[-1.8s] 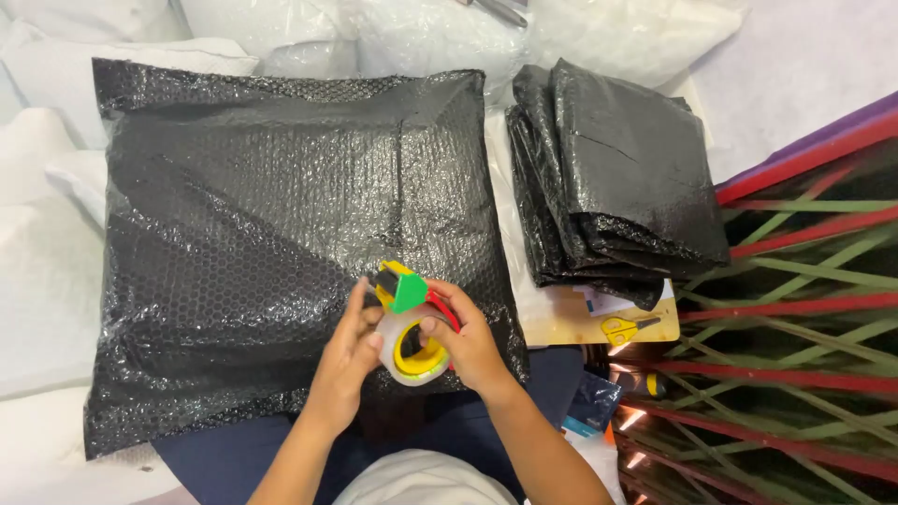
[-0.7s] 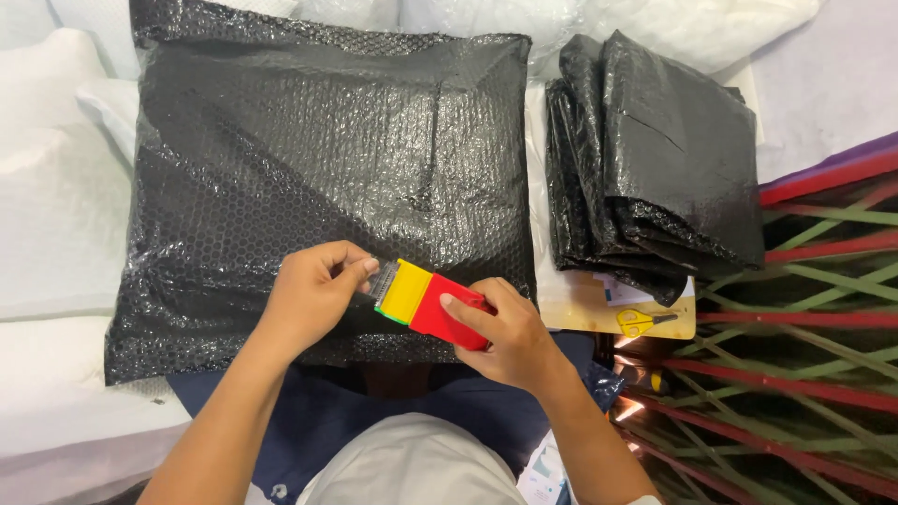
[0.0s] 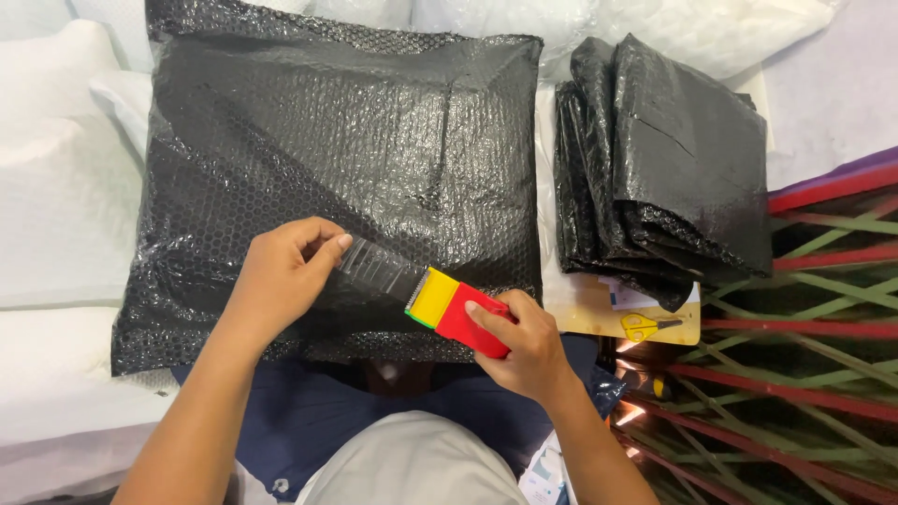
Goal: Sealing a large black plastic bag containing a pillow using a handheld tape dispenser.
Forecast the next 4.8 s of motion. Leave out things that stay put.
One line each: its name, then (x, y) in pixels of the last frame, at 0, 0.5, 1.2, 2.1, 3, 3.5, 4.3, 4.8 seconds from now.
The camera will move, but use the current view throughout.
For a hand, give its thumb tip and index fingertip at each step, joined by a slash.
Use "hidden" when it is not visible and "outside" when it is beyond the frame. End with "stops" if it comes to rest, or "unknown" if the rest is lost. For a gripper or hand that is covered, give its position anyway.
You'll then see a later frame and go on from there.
red, yellow and green tape dispenser: (457, 313) (458, 336) (416, 352) (409, 373) (405, 381) (401, 375) (396, 378) (393, 374)
left hand: (342, 235)/(347, 243) (286, 210)/(269, 178) (401, 356)/(416, 322) (415, 405)/(405, 336) (425, 386)/(421, 339) (415, 390)/(414, 325) (425, 371)/(418, 332) (417, 383)/(415, 333)
right hand: (483, 335)/(465, 310) (474, 343)/(473, 311) (432, 361)/(423, 333) (454, 307)/(455, 309) (449, 324)/(447, 315) (447, 324)/(445, 317) (442, 329)/(440, 321) (437, 328)/(437, 320)

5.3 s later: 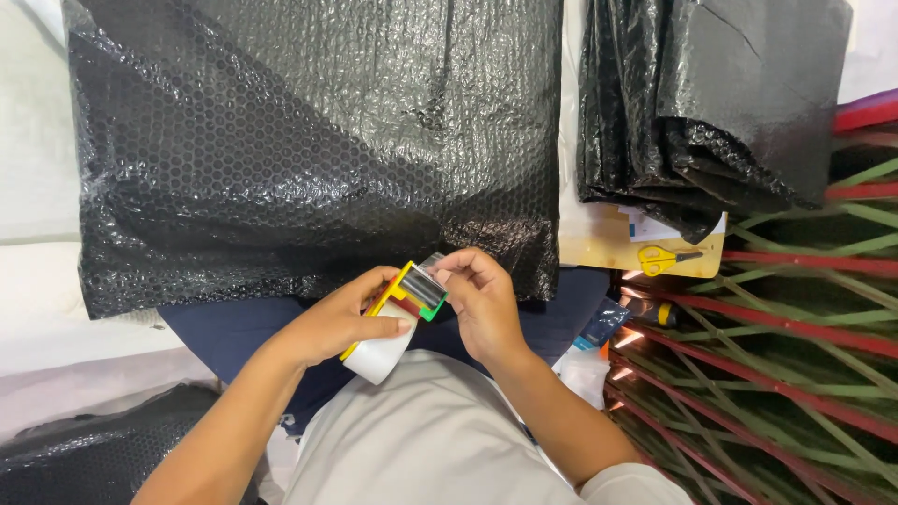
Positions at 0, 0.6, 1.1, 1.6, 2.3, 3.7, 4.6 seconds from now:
red, yellow and green tape dispenser: (391, 321) (382, 322) (375, 327) (368, 330) (360, 331) (360, 242) (795, 86)
small piece of clear tape: hidden hidden (422, 280) (418, 292) (418, 300) (434, 272) hidden
left hand: (424, 332)/(413, 279) (413, 300)/(414, 285) (405, 312)/(408, 295) (396, 316)/(399, 299) (394, 311)/(403, 296) (317, 196)/(367, 197) (403, 172)/(443, 136)
right hand: (440, 273)/(439, 263) (430, 283)/(429, 268) (423, 282)/(422, 275) (433, 275)/(415, 279) (412, 283)/(411, 289) (457, 279)/(443, 276) (818, 154)/(808, 149)

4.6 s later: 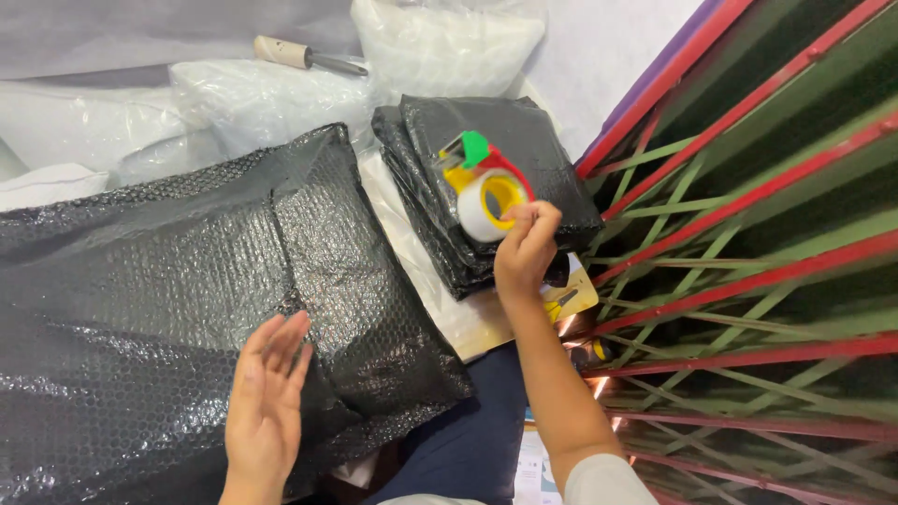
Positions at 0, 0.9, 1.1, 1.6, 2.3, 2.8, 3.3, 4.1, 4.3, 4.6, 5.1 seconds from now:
small piece of clear tape: hidden (354, 384) (327, 416) (294, 428) outside outside (283, 472) (288, 450) (301, 449) (298, 436) (298, 439)
left hand: (251, 363)/(280, 322) (341, 413)/(311, 368) (323, 420)/(322, 410) (270, 420)/(284, 424) (279, 502)/(270, 410) (277, 498)/(271, 401) (268, 462)/(267, 403) (225, 459)/(274, 425) (306, 454)/(305, 437) (291, 432)/(292, 427) (290, 435)/(285, 425)
right hand: (528, 214)/(524, 213) (355, 385)/(373, 365) (331, 419)/(349, 390) (332, 486)/(314, 399) (305, 485)/(298, 491) (298, 490)/(288, 500) (310, 481)/(294, 454) (304, 436)/(303, 443) (311, 441)/(305, 446) (321, 423)/(312, 407) (303, 441)/(300, 429)

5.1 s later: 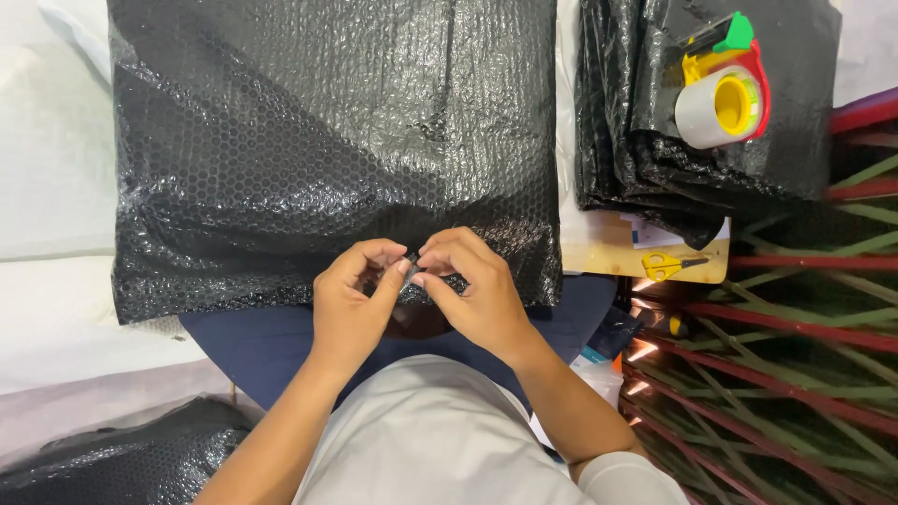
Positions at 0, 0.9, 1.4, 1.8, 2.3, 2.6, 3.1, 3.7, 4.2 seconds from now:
left hand: (404, 262)/(402, 251) (411, 268)/(409, 251) (407, 260)/(402, 245) (407, 260)/(402, 245) (408, 262)/(403, 245) (409, 265)/(402, 241) stops
right hand: (417, 275)/(419, 263) (425, 271)/(431, 277) (427, 272)/(433, 274) (426, 273)/(425, 267) (424, 271)/(428, 275) (426, 276)/(424, 285) (423, 276)/(424, 262) (428, 268)/(424, 274) (413, 274)/(415, 257)

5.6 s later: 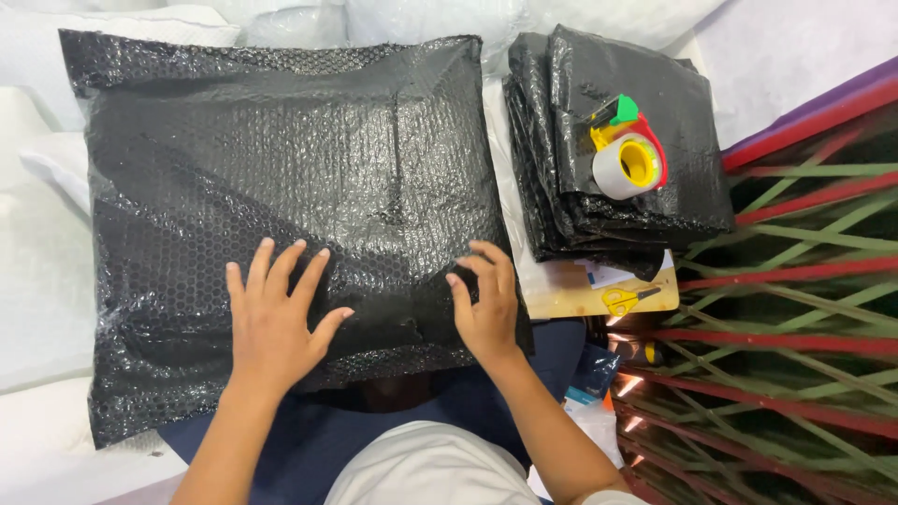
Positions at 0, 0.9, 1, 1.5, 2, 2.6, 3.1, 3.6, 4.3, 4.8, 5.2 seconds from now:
small piece of clear tape: hidden (420, 246) (419, 243) (419, 244) (424, 243) (415, 241) (414, 239) (421, 197) (409, 208) (413, 202) (415, 197)
left hand: (346, 304)/(323, 255) (357, 283)/(363, 256) (364, 286)/(365, 258) (372, 292)/(360, 253) (376, 298)/(373, 255) (366, 285)/(380, 260) (372, 227)/(359, 186) (387, 225)/(368, 183) (396, 226)/(385, 182) (388, 200)/(393, 168) (397, 205)/(392, 171)
right hand: (452, 274)/(460, 265) (418, 277)/(428, 250) (417, 277)/(429, 251) (428, 276)/(429, 252) (420, 275)/(427, 252) (408, 277)/(422, 249) (396, 280)/(420, 244) (423, 230)/(426, 203) (417, 234)/(418, 201) (416, 233)/(420, 198) (420, 225)/(422, 198)

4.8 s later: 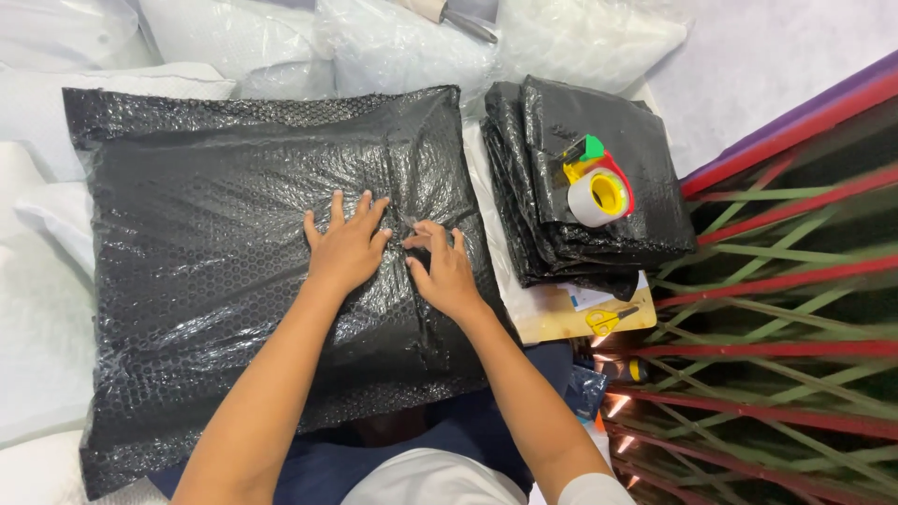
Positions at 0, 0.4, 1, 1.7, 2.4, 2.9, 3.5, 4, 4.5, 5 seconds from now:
small piece of clear tape: (408, 233) (409, 229) (411, 213) (396, 193) (394, 192) (393, 193) hidden hidden hidden hidden
right hand: (411, 261)/(415, 229) (415, 254)/(416, 229) (412, 216)/(415, 221) (396, 196)/(397, 197) (392, 197)/(399, 203) (390, 198)/(404, 206) (381, 228)/(387, 189) (380, 222)/(395, 191) (410, 215)/(406, 190) (417, 272)/(408, 252)

